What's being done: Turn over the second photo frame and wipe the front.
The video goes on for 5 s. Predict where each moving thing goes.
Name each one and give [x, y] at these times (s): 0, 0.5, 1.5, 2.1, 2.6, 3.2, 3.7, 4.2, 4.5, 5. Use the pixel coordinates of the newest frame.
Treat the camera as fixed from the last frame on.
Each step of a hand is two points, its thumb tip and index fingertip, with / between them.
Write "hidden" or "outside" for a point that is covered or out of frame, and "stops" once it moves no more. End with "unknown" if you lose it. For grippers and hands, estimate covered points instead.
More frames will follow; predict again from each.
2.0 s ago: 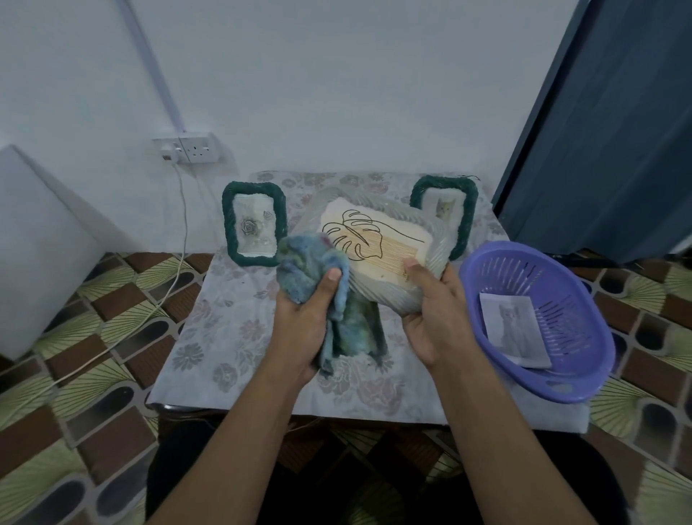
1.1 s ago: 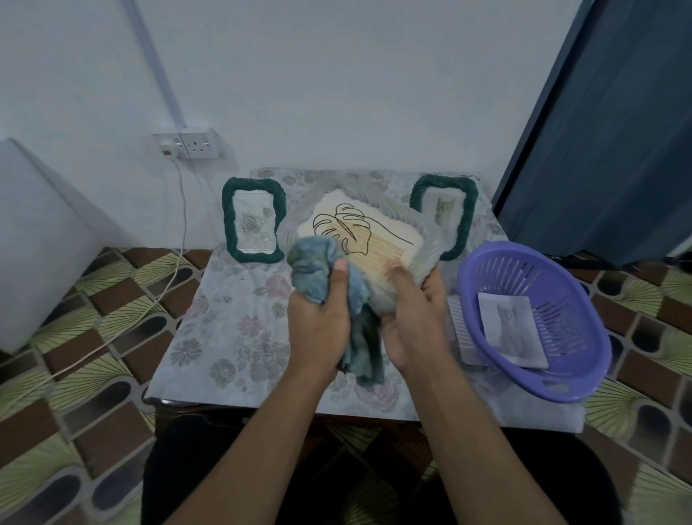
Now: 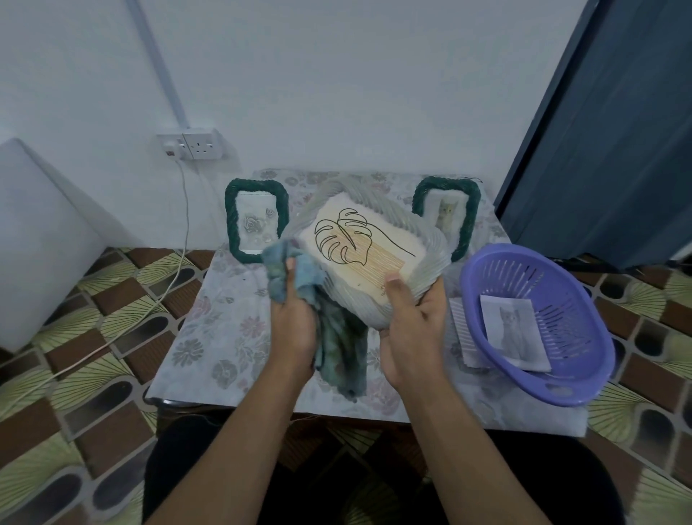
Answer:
gray photo frame with leaf drawing: [362, 247] [372, 244] [363, 255] [377, 247] [373, 254] [374, 254] [368, 248] [359, 257] [359, 255] [357, 264]
blue-green towel: [322, 311] [311, 286] [306, 294] [298, 311] [295, 282] [304, 289] [295, 286] [287, 284] [288, 300] [278, 286]
left hand: [299, 256]/[315, 256] [332, 275]/[333, 267] [316, 259]/[311, 256] [256, 268]/[303, 261] [301, 247]/[302, 237] [306, 258]/[289, 241] [302, 264]/[284, 246] [264, 249]/[262, 245] [252, 247]/[291, 235] [291, 256]/[288, 249]
right hand: [384, 276]/[403, 246] [394, 271]/[411, 242] [385, 278]/[398, 246] [405, 272]/[419, 241] [401, 273]/[409, 246] [406, 270]/[411, 248] [399, 265]/[409, 240] [389, 276]/[400, 252] [391, 276]/[398, 252] [384, 278]/[392, 247]

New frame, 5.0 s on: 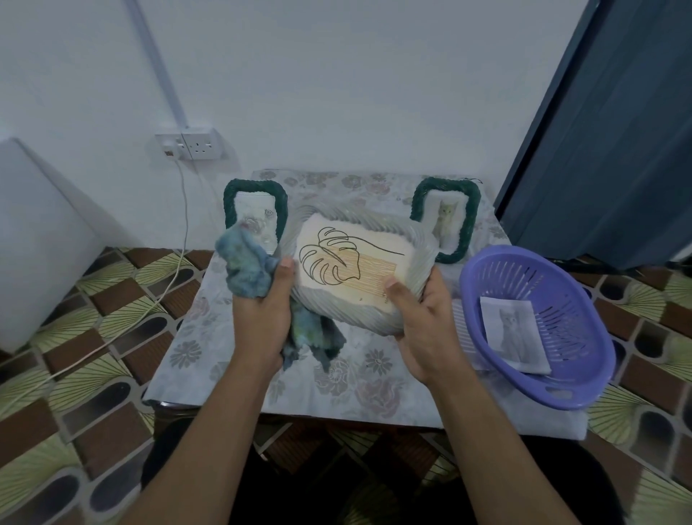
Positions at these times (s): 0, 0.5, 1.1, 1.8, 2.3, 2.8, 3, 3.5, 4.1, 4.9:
gray photo frame with leaf drawing: [356, 266] [359, 253] [356, 262] [363, 255] [371, 259] [342, 264] [335, 266] [345, 272] [346, 274] [343, 282]
blue-green towel: [276, 288] [328, 308] [325, 311] [330, 310] [265, 256] [300, 243] [339, 272] [341, 275] [343, 273] [346, 271]
left hand: [289, 257]/[286, 251] [345, 280]/[351, 275] [326, 274]/[325, 266] [332, 269]/[329, 260] [290, 285]/[280, 276] [318, 253]/[297, 240] [352, 274]/[337, 269] [350, 283]/[330, 299] [354, 278]/[335, 298] [355, 271]/[342, 295]
right hand: [383, 280]/[391, 249] [380, 275]/[394, 247] [373, 282]/[391, 250] [382, 280]/[401, 250] [391, 282]/[409, 251] [364, 280]/[376, 246] [361, 280]/[365, 251] [371, 282]/[375, 253] [370, 284]/[371, 252] [369, 291]/[368, 263]

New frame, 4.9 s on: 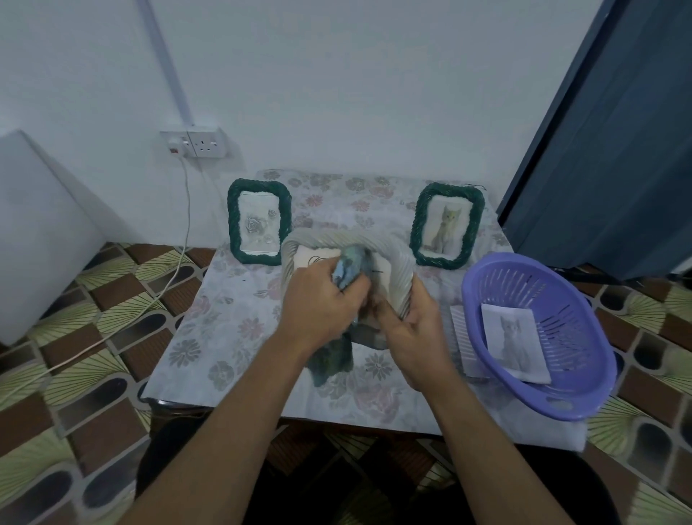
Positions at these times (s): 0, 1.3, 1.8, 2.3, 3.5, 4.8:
gray photo frame with leaf drawing: [346, 286] [361, 290] [358, 291] [377, 304] [378, 272] [363, 299]
blue-green towel: [350, 275] [353, 311] [384, 294] [335, 289] [301, 319] [305, 357]
left hand: [358, 275]/[345, 299] [363, 309]/[363, 293] [397, 286]/[389, 272] [344, 281]/[339, 278] [273, 267]/[270, 257] [351, 278]/[328, 260]
right hand: [372, 295]/[372, 267] [423, 268]/[398, 266] [419, 275]/[394, 280] [431, 291]/[409, 287] [434, 260]/[411, 262] [407, 297]/[381, 297]

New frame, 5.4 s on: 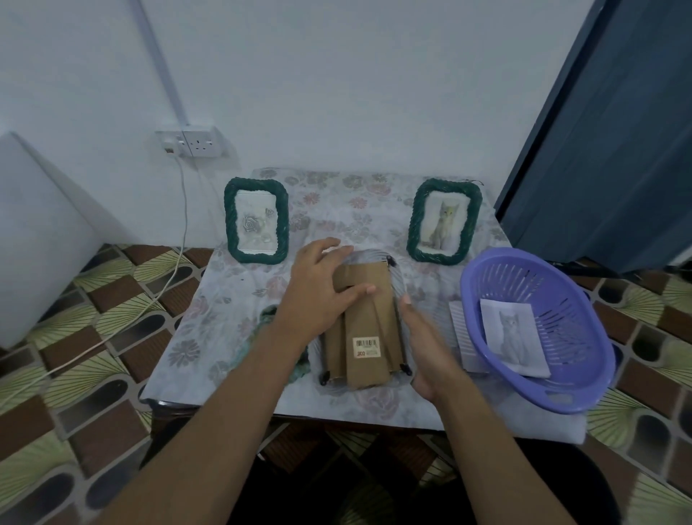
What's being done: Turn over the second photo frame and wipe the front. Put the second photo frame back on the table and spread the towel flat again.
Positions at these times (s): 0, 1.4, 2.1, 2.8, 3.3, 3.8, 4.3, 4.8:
gray photo frame with leaf drawing: [360, 318] [380, 295] [374, 291] [349, 288] [344, 239] [345, 228] stops
left hand: [375, 284]/[349, 246] [375, 283]/[361, 276] [340, 297]/[341, 291] [314, 266]/[339, 276] [310, 226]/[333, 228] [314, 215]/[333, 219] [312, 213]/[332, 217] [310, 204]/[331, 214]
right hand: [402, 293]/[374, 298] [405, 297]/[372, 299] [388, 292]/[367, 298] [377, 278]/[371, 270] [363, 246]/[370, 231] [360, 243]/[370, 222] stops

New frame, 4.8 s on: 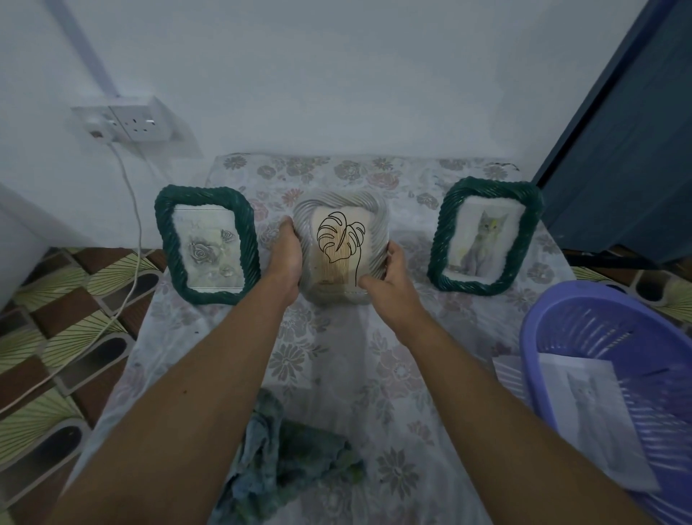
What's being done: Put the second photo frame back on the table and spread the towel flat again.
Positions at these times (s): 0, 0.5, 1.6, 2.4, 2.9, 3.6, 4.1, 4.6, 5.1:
blue-green towel: [283, 457] [283, 457] [279, 458] [353, 466] [370, 417] [359, 293] [348, 326] [345, 387] [343, 406]
left hand: [288, 219]/[320, 228] [277, 231]/[303, 243] [247, 445]/[256, 423] [320, 495]/[324, 470] [214, 430]/[222, 403] [219, 244]/[237, 240] [239, 384]/[256, 386] [245, 497]/outside [279, 512]/outside
right hand: [360, 279]/[375, 242] [351, 275]/[404, 245] [304, 462]/[291, 461] [432, 416]/[512, 505] [545, 394]/[521, 416] [545, 237]/[517, 219] [491, 378]/[521, 421] [440, 480]/[481, 515] [409, 499]/outside

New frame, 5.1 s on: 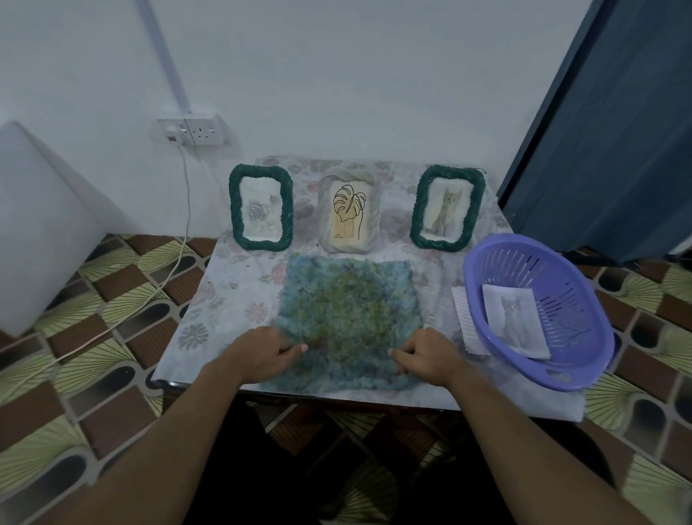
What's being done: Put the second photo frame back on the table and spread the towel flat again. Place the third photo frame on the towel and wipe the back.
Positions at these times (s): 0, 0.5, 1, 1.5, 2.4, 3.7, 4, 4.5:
blue-green towel: [347, 323] [353, 342] stops
green photo frame with cat picture: [448, 208] [448, 208] [448, 208] [448, 204] [406, 230] [360, 284] [349, 293] [347, 289]
left hand: [309, 337]/[276, 367] [356, 281]/[359, 279] [417, 246]/[409, 222] [427, 230]/[411, 215] [370, 242]/[372, 229] [320, 317]/[335, 328] [299, 289]/[312, 296] [350, 300]/[334, 289]
right hand: [387, 348]/[412, 375] [385, 273]/[383, 259] [445, 226]/[461, 216] [459, 212]/[494, 202] [422, 244]/[449, 223] [388, 276]/[378, 287] [387, 285]/[376, 294] [342, 295]/[374, 282]

